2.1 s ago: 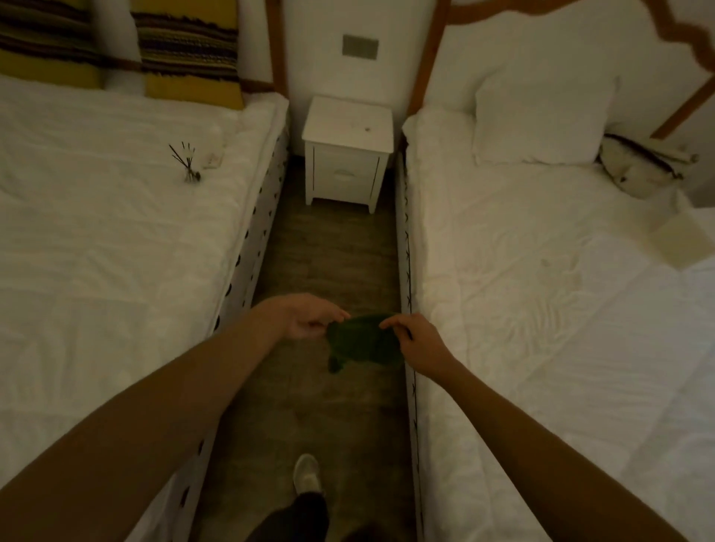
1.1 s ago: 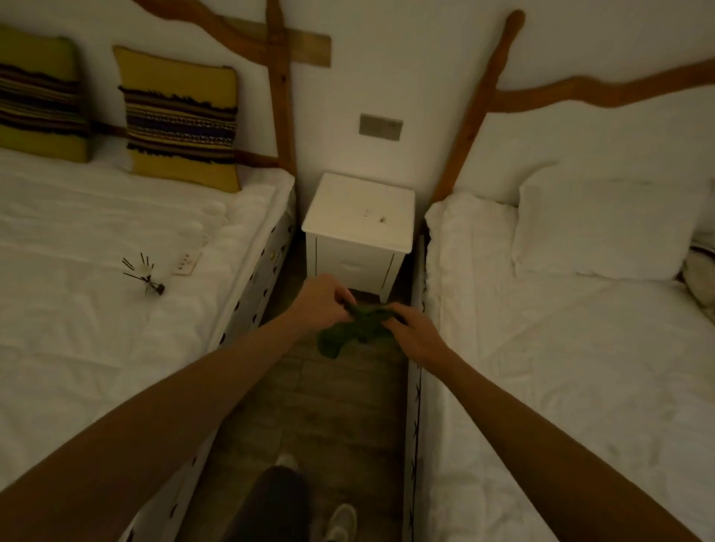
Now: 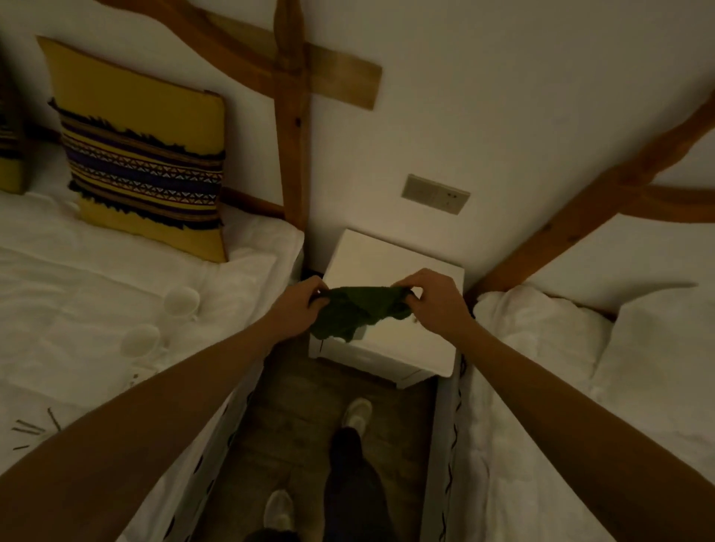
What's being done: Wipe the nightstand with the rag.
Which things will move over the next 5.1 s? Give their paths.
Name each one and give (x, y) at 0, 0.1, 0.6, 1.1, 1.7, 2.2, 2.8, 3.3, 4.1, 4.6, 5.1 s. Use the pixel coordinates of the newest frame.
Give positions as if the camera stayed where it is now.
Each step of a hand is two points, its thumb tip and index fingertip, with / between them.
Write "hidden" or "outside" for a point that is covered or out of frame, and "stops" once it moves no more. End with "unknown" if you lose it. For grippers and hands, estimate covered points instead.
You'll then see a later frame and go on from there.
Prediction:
dark green rag: (360, 308) (359, 290) (360, 273) (343, 301) (368, 257) (382, 321) (424, 289) (403, 305) (424, 329) (445, 316) (418, 357)
left hand: (326, 297)/(327, 294) (328, 281)/(332, 278) (333, 274)/(336, 269) (320, 306)/(319, 309) (341, 283)/(334, 266) (357, 283)/(357, 269) (359, 284)/(357, 265) (379, 282)/(374, 273) (399, 296)/(404, 283) (397, 293)/(405, 279) (394, 295)/(399, 283)
right hand: (408, 293)/(396, 288) (412, 280)/(398, 276) (379, 286)/(382, 284) (359, 318)/(351, 306) (349, 252)/(351, 239) (357, 318)/(367, 303) (410, 274)/(424, 267) (379, 297)/(384, 283) (402, 316)/(413, 304) (437, 301)/(452, 296) (435, 352)/(449, 373)

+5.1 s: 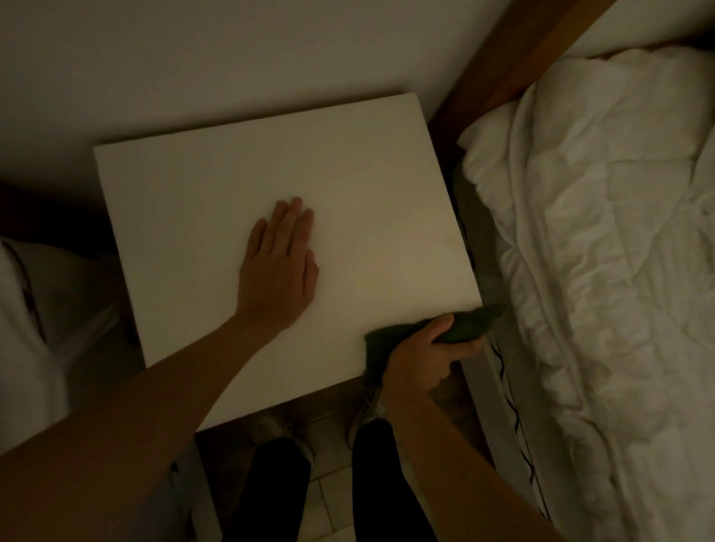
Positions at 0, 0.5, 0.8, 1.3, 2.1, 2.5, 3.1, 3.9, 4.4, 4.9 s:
dark green rag: (419, 335) (279, 459) (299, 424) (407, 354) hidden hidden hidden hidden hidden hidden
left hand: (307, 250)/(303, 212) (275, 361)/(279, 316) (270, 415)/(269, 396) outside/(389, 379) unknown
right hand: (446, 316)/(486, 332) (294, 395)/(300, 402) (301, 409)/(289, 405) (489, 313)/(388, 272) unknown

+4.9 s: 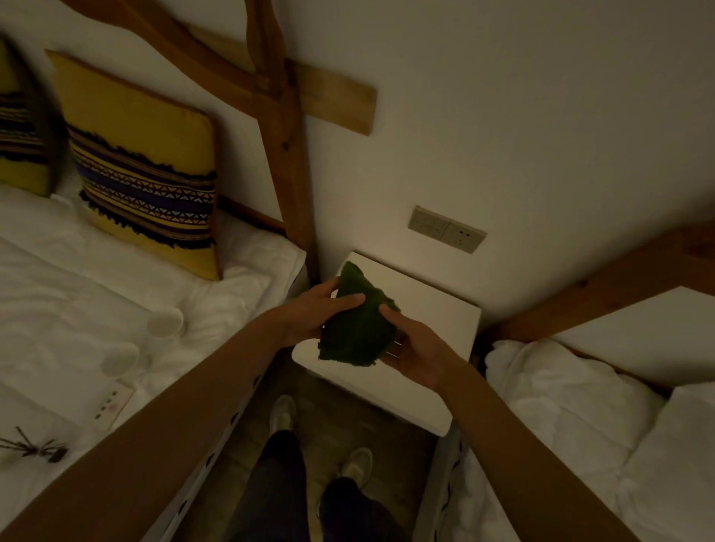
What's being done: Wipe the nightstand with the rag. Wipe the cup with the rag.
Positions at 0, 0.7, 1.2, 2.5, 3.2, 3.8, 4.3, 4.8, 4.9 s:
dark green rag: (356, 321) (335, 318) (269, 298) (207, 255) outside outside outside outside outside
white cup with handle: (166, 324) (166, 324) (166, 324) (166, 262) outside outside outside outside outside
left hand: (363, 298)/(360, 285) (324, 313)/(329, 297) (259, 302)/(262, 296) (178, 269)/(157, 250) outside outside outside outside outside
right hand: (377, 310)/(371, 316) (352, 308)/(344, 310) (259, 298)/(269, 296) (201, 259)/(213, 244) outside outside outside unknown

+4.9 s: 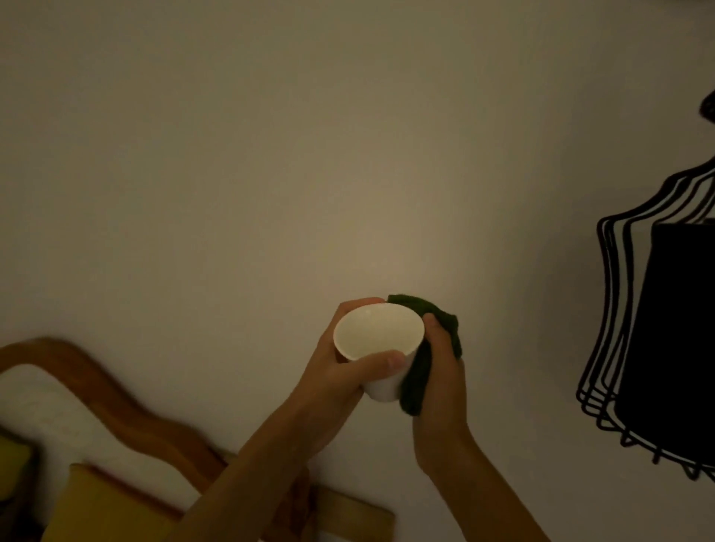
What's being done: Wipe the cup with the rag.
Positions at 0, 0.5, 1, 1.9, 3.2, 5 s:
dark green rag: (429, 341) (408, 348) (425, 343) (366, 377) (345, 372) hidden
white cup with handle: (380, 348) (355, 343) (366, 359) (279, 350) (294, 361) hidden
left hand: (400, 361)/(383, 307) (386, 335)/(365, 312) (375, 345)/(367, 323) (307, 327)/(307, 309) (301, 333)/(332, 345) unknown
right hand: (428, 325)/(409, 305) (390, 339)/(386, 315) (412, 322)/(402, 317) (321, 367)/(325, 364) (339, 347)/(325, 331) unknown

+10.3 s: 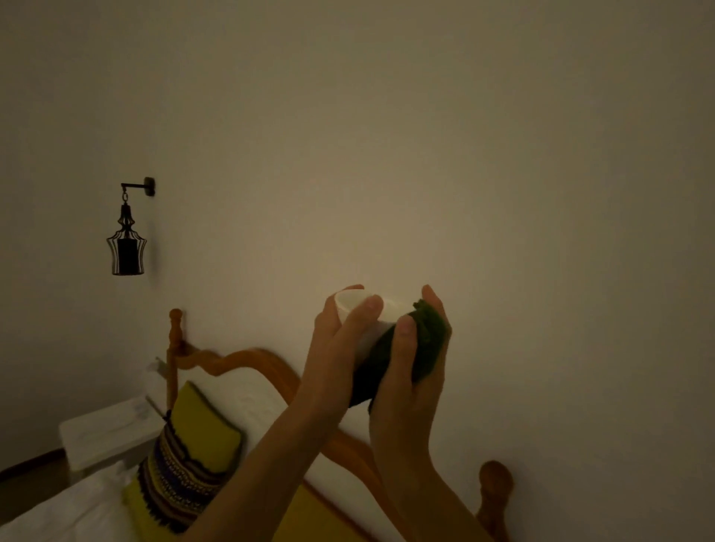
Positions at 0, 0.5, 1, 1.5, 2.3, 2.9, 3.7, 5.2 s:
dark green rag: hidden hidden (356, 340) (349, 349) (413, 333) (408, 336) (364, 378) outside
white cup with handle: (369, 324) (338, 325) (315, 326) (314, 326) (362, 337) (358, 352) (328, 346) outside

